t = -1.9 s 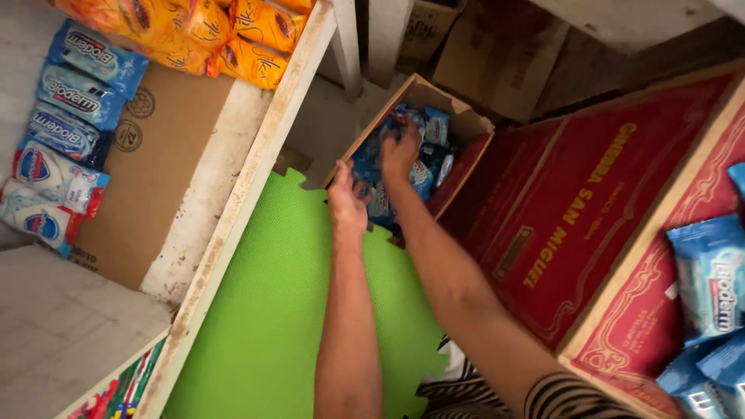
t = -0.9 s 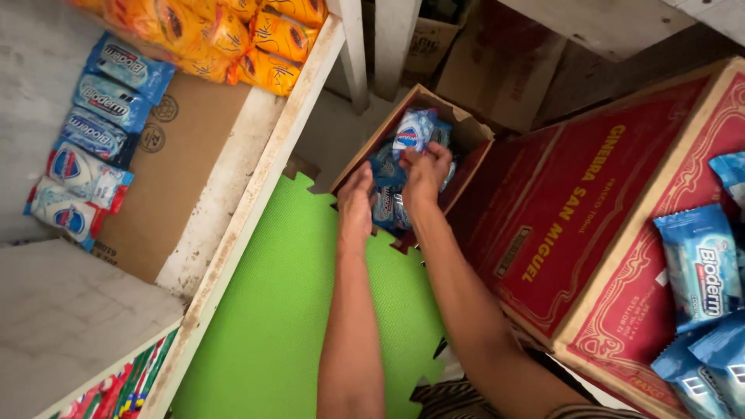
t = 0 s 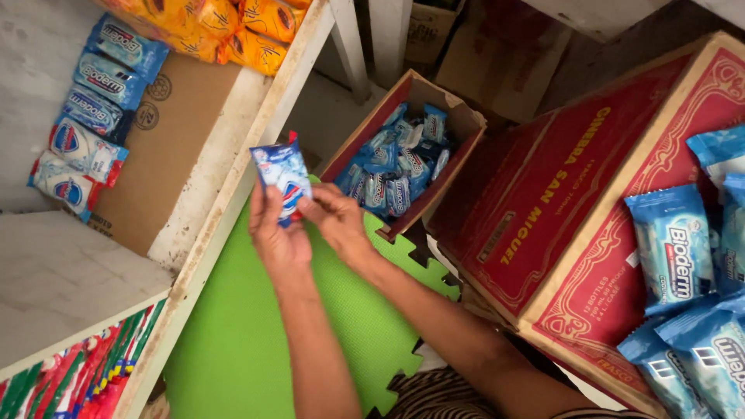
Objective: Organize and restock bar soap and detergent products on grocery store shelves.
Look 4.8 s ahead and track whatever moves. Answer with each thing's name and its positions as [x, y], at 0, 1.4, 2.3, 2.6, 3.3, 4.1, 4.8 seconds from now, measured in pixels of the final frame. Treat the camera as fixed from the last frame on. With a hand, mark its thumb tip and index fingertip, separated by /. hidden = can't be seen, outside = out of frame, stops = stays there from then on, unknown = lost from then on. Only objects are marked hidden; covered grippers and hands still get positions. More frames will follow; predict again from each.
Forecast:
blue and white Safeguard soap pack: [283, 180] [249, 214] [152, 227] [105, 222] [102, 222] [102, 224] [95, 233]
left hand: [272, 190]/[265, 169] [239, 227]/[207, 215] [141, 274]/[118, 263] [102, 268]/[95, 262] [100, 256]/[93, 255] [107, 251]/[106, 244] [278, 200]/[280, 185]
right hand: [303, 203]/[300, 189] [262, 224]/[261, 208] [153, 268]/[134, 253] [105, 245]/[87, 231] [113, 235]/[93, 231] [96, 248]/[68, 239] [277, 248]/[278, 210]

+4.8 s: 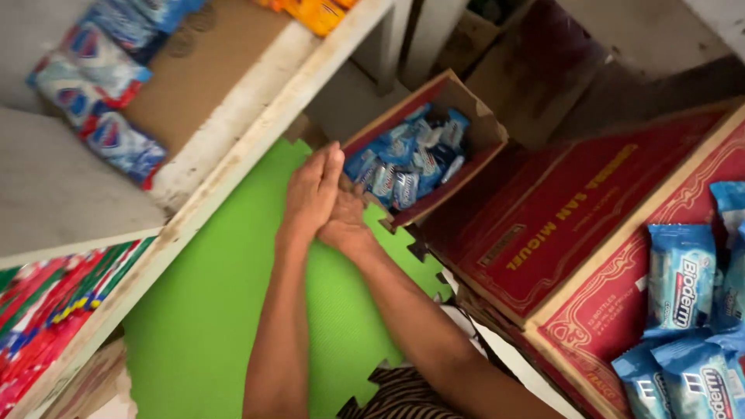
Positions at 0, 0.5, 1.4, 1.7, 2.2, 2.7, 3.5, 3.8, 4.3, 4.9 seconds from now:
light blue Bioderm soap pack: hidden hidden hidden hidden hidden hidden hidden hidden [396, 109] [303, 109]
dark blue Bioderm soap pack: [404, 189] [404, 189] [404, 189] [408, 177] [415, 156] [423, 133] [404, 169] [397, 182] [396, 133] [313, 140]
left hand: [336, 155]/[335, 144] [347, 166]/[342, 167] [394, 193]/[381, 200] [426, 183]/[390, 144] [417, 182]/[419, 157] [427, 144]/[423, 123] [398, 169]/[400, 139] [408, 175]/[402, 139] [393, 134]/[386, 96] [300, 130]/[284, 100]
right hand: [308, 207]/[318, 171] [308, 217]/[309, 205] [287, 193]/[312, 172] [295, 184]/[317, 166] [297, 180]/[319, 164] [297, 183]/[320, 165] [295, 185]/[320, 168] [295, 184]/[319, 169] [312, 176]/[324, 155] [337, 169]/[351, 126]

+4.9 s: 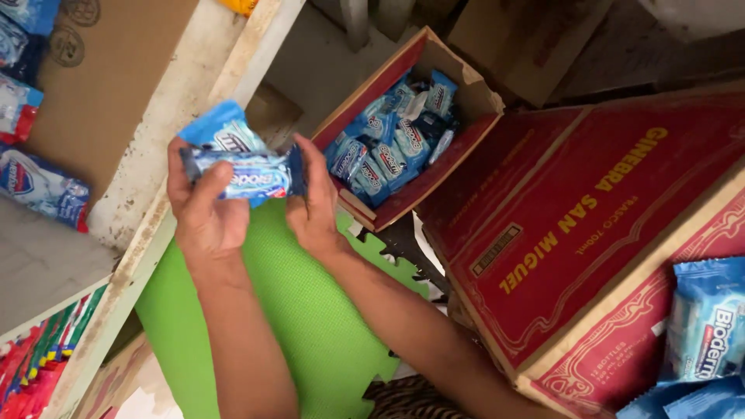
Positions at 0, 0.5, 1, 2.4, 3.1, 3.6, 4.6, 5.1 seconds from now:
light blue Bioderm soap pack: [227, 137] [199, 162] [194, 222] [153, 228] [112, 111] [144, 83] [152, 94] [132, 85]
dark blue Bioderm soap pack: [247, 177] [224, 197] [214, 196] [164, 210] [123, 77] [151, 54] [144, 53] [151, 40]
left hand: [228, 167]/[199, 129] [211, 185]/[160, 154] [129, 238]/[139, 192] [170, 237]/[124, 217] [140, 128]/[97, 111] [168, 99]/[133, 82] [174, 112]/[131, 95] [174, 94]/[132, 77]
right hand: [295, 192]/[300, 138] [247, 210]/[265, 154] [254, 206]/[270, 190] [198, 228]/[195, 193] [147, 88]/[142, 57] [176, 68]/[163, 39] [182, 73]/[164, 54] [158, 95]/[133, 69]

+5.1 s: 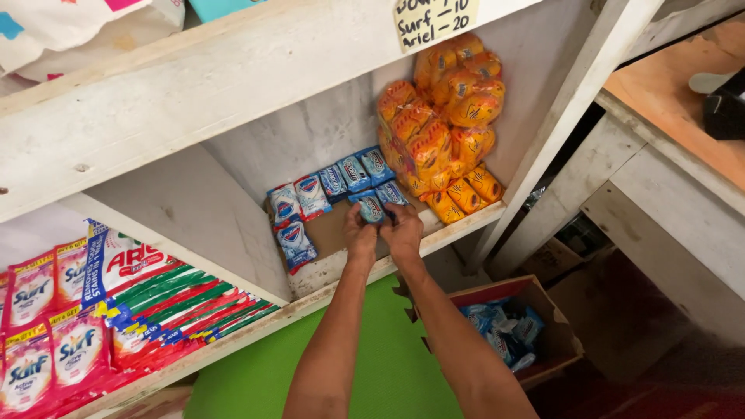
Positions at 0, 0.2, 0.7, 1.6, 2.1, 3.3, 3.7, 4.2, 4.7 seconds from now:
green foam puzzle mat: [338, 370] [338, 370] [338, 370] [338, 370] [338, 370] [338, 370] [317, 409] outside outside
left hand: [375, 221]/[361, 203] [372, 224]/[360, 204] [374, 232]/[366, 210] [374, 230]/[368, 208] [373, 258]/[367, 236] [410, 393]/[397, 367] outside outside outside
right hand: [387, 218]/[387, 203] [387, 219]/[386, 209] [391, 227]/[389, 211] [391, 227]/[394, 205] [398, 239]/[392, 221] [366, 399]/[364, 370] [423, 386]/[443, 354] [448, 411]/[465, 390] outside/[420, 397]

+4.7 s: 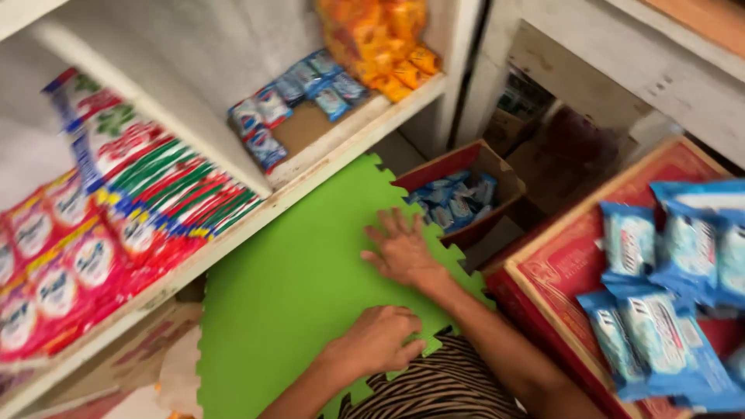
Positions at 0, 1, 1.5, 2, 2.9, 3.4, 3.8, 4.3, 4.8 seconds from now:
green foam puzzle mat: [326, 285] [371, 243] stops
bunch of blue Bioderm soap packs: [687, 250] [687, 250] [687, 250] [665, 228] [661, 223] [663, 219] [681, 195] [507, 225] [361, 279]
left hand: [419, 347]/[409, 338] [623, 324]/[736, 313] [592, 208]/[600, 181] [630, 205]/[605, 177] [674, 208]/[655, 181] [672, 210]/[668, 188] [689, 195]/[695, 169] [497, 237]/[502, 196] [354, 286]/[345, 273]
right hand: [367, 257]/[368, 227] [392, 272]/[391, 253] [632, 254]/[633, 225] [719, 213]/outside [699, 211]/outside [701, 213]/outside [724, 195]/outside [531, 235]/[584, 172] [364, 262]/[374, 229]

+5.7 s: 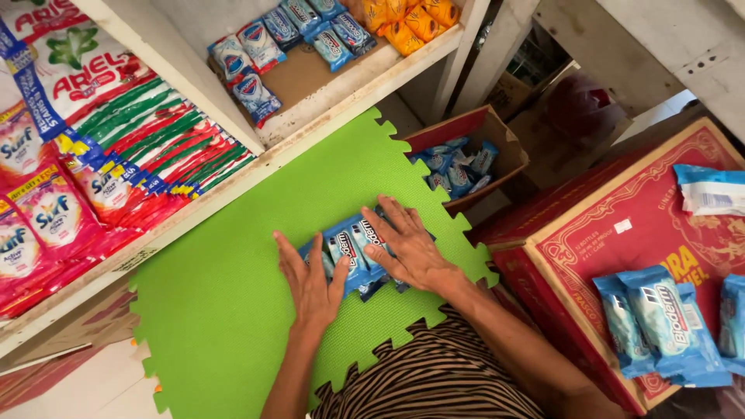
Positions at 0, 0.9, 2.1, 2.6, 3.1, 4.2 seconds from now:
white Safeguard pack with blue and red ends: [712, 192] [712, 192] [712, 192] [712, 192] [744, 174] [631, 300]
blue soap pack with barcode: [734, 324] [734, 324] [734, 324] [734, 324] [734, 324] outside
left hand: [346, 261]/[316, 234] [342, 260]/[316, 233] [393, 264]/[365, 218] [612, 261]/[637, 214] [723, 210]/outside [657, 302]/[644, 281]
right hand: [369, 250]/[367, 209] [369, 253]/[368, 214] [712, 198]/[695, 180] outside outside [744, 325]/[731, 294]

